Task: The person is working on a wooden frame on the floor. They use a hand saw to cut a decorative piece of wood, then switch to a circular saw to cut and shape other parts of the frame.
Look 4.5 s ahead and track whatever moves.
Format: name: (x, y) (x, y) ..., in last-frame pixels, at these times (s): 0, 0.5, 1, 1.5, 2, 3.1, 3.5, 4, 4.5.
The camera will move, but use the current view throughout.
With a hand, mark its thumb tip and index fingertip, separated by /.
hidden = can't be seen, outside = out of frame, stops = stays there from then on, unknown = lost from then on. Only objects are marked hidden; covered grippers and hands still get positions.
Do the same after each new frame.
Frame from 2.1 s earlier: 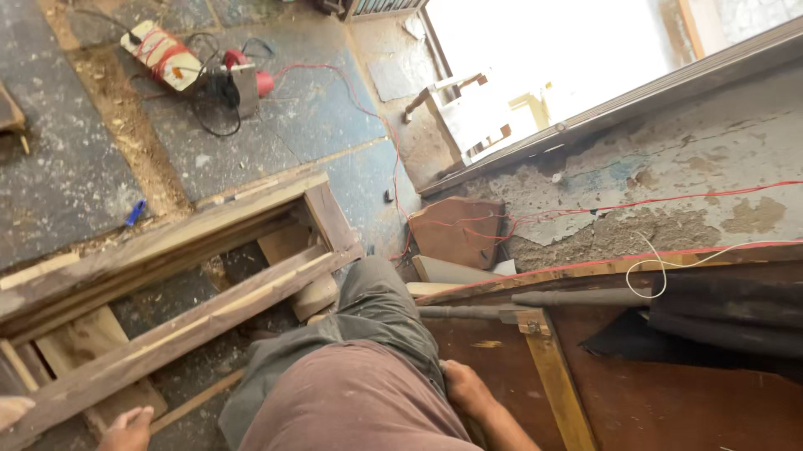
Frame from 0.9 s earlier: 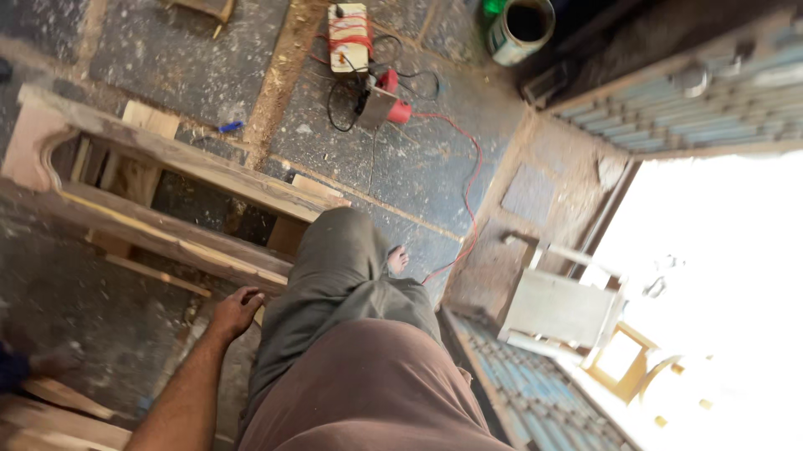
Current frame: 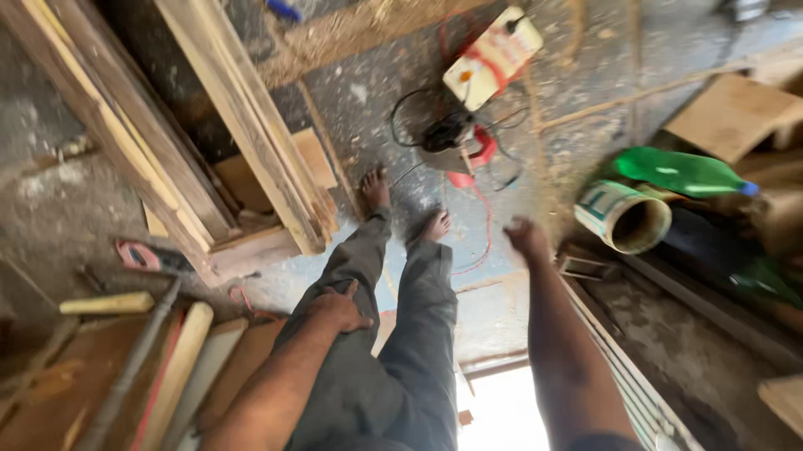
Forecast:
red circular saw: (455, 147) (455, 152) (482, 228) (485, 267) (276, 277) (15, 205) outside outside (33, 18)
left hand: (369, 326)/(351, 281) (388, 344)/(357, 306) (346, 323)/(335, 316) (276, 409)/(272, 398) (61, 417)/(67, 397) outside outside outside outside
right hand: (490, 217)/(508, 203) (464, 152)/(471, 131) (500, 246)/(500, 216) (522, 252)/(529, 252) (297, 251)/(296, 256) (23, 226)/(56, 221) outside outside outside/(14, 39)

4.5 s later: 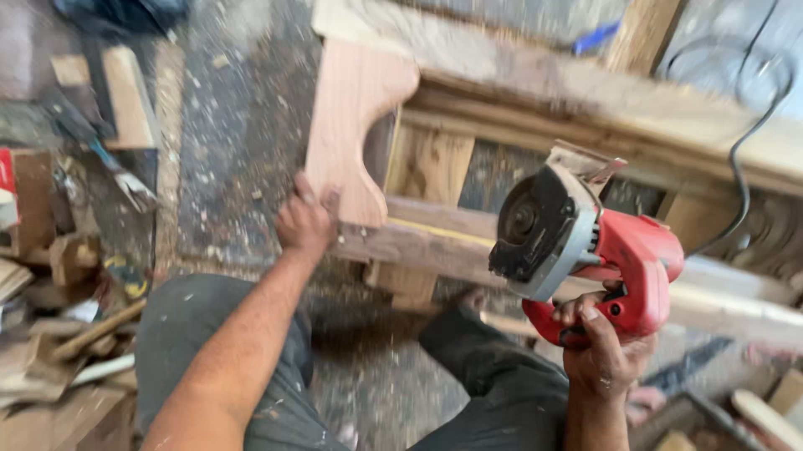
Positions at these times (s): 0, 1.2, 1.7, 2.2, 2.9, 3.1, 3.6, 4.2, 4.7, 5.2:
red circular saw: (583, 244) (509, 146) (372, 116) (353, 107) (380, 63) (390, 59) (411, 52) (385, 55) (400, 37) (400, 23)
left hand: (338, 189)/(298, 173) (416, 242)/(443, 192) (395, 228)/(383, 176) (358, 194)/(348, 179) (369, 162)/(361, 165) (370, 149)/(369, 165) (368, 135)/(368, 166) (364, 137)/(363, 148) (374, 135)/(373, 157) (373, 138)/(370, 147)
right hand: (590, 305)/(615, 275) (530, 204)/(575, 159) (394, 136)/(407, 100) (359, 98)/(361, 95) (395, 54)/(402, 41) (405, 48)/(415, 40) (434, 29)/(436, 28) (402, 36)/(407, 33) (418, 18)/(426, 13) outside

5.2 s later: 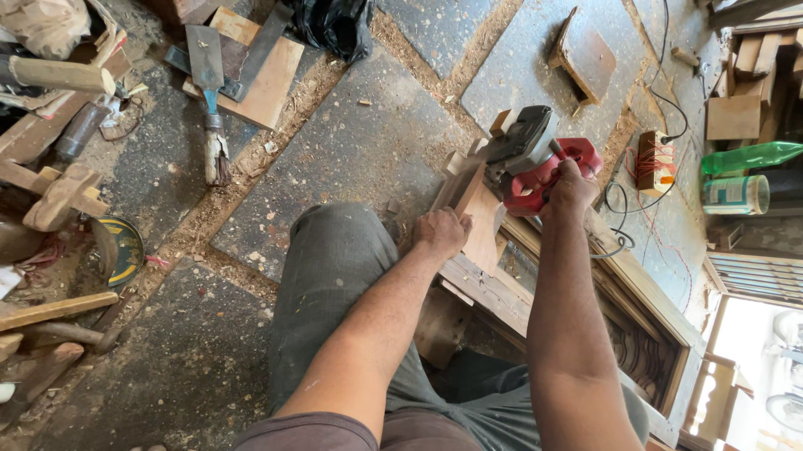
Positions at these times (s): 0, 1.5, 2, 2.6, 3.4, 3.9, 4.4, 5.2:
red circular saw: (540, 160) (549, 138) (580, 208) (623, 319) (479, 354) (469, 342) (471, 339) (466, 334)
left hand: (472, 216)/(447, 221) (432, 211)/(419, 226) (428, 202)/(413, 210) (407, 197)/(392, 200) (486, 176)/(474, 181) (492, 191)/(476, 186) stops
right hand: (564, 156)/(570, 149) (558, 132)/(566, 127) (585, 236)/(607, 220) (622, 363)/(644, 343) (503, 384)/(502, 382) (494, 371)/(493, 373) (496, 368)/(495, 368) (486, 364)/(488, 364)

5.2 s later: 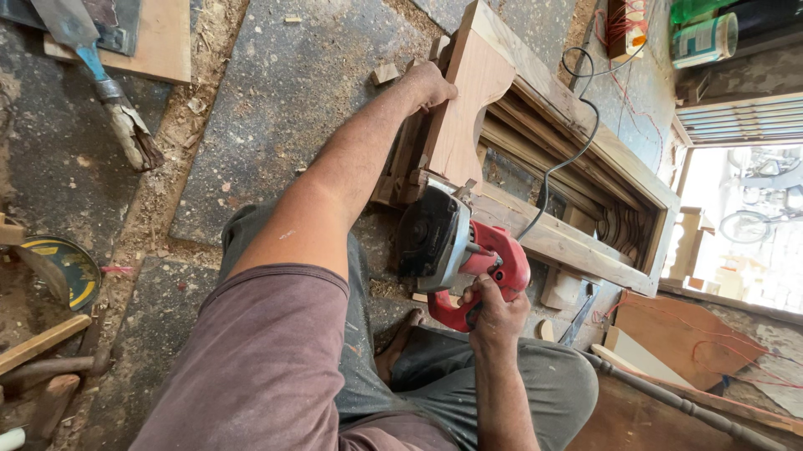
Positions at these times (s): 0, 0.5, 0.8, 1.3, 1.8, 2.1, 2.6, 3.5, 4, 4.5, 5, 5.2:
red circular saw: (458, 253) (459, 249) (459, 247) (456, 247) (458, 247) (458, 244) (459, 241) (457, 239) (458, 238) (461, 232) (464, 226) (465, 222)
left hand: (458, 95)/(440, 93) (459, 95)/(441, 91) (458, 99)/(445, 92) (454, 94)/(437, 91) (451, 95)/(437, 91) stops
right hand: (483, 276)/(485, 276) (482, 272)/(485, 271) (481, 268)/(485, 268) (479, 270)/(483, 267) (476, 267)/(479, 268) (473, 264)/(476, 265) (473, 261)/(475, 260) (469, 260)/(473, 260) (468, 258)/(473, 256) (473, 251)/(475, 251) (476, 244)/(479, 243) (478, 240)/(479, 240)

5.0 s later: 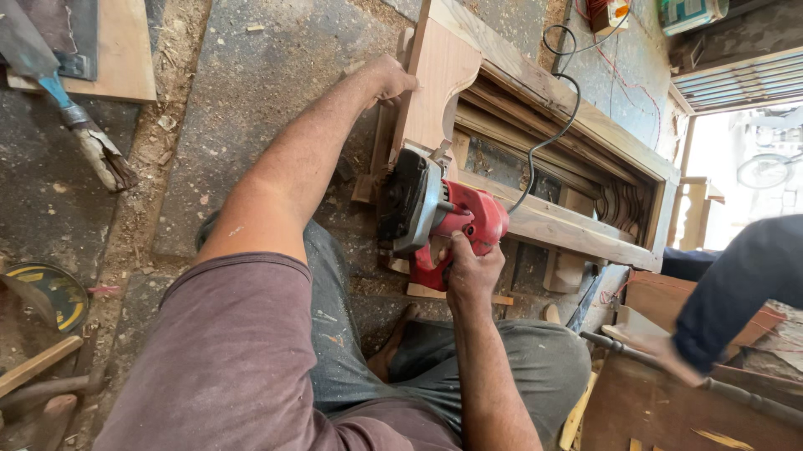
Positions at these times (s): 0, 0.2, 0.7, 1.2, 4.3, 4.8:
red circular saw: (442, 214) (443, 210) (443, 202) (445, 199) (499, 174) (487, 173)
left hand: (417, 88)/(408, 85) (418, 86)/(408, 84) (421, 86)/(409, 85) (421, 86)/(408, 82) (360, 142)/(339, 144) unknown
right hand: (455, 231)/(458, 231) (457, 227)/(458, 227) (460, 218)/(461, 216) (461, 217)/(461, 211) (523, 164)/(524, 166) (510, 165)/(508, 161)

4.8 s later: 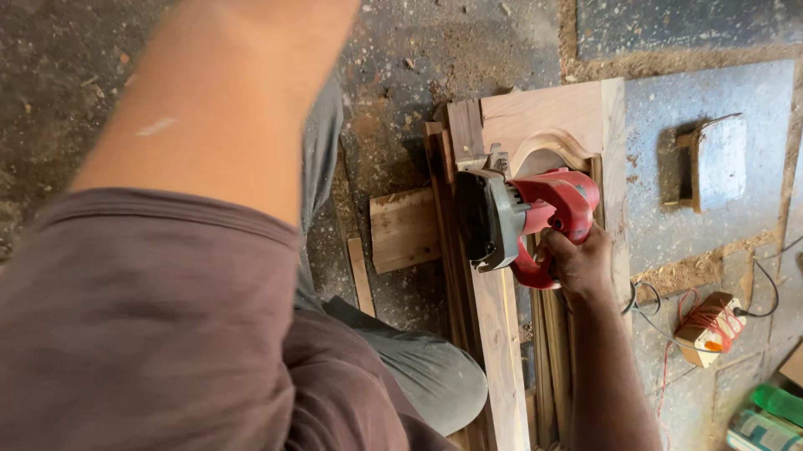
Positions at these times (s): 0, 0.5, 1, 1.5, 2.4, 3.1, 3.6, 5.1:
red circular saw: (524, 219) (520, 208) (519, 202) (513, 198) (505, 182) (503, 171) (500, 157) (497, 150)
right hand: (547, 233)/(548, 230) (540, 219)/(539, 218) (538, 214)/(540, 212) (531, 210)/(534, 208) (514, 198)/(519, 194) (509, 188)/(514, 185) (508, 175)/(513, 169) (497, 192)/(503, 174)

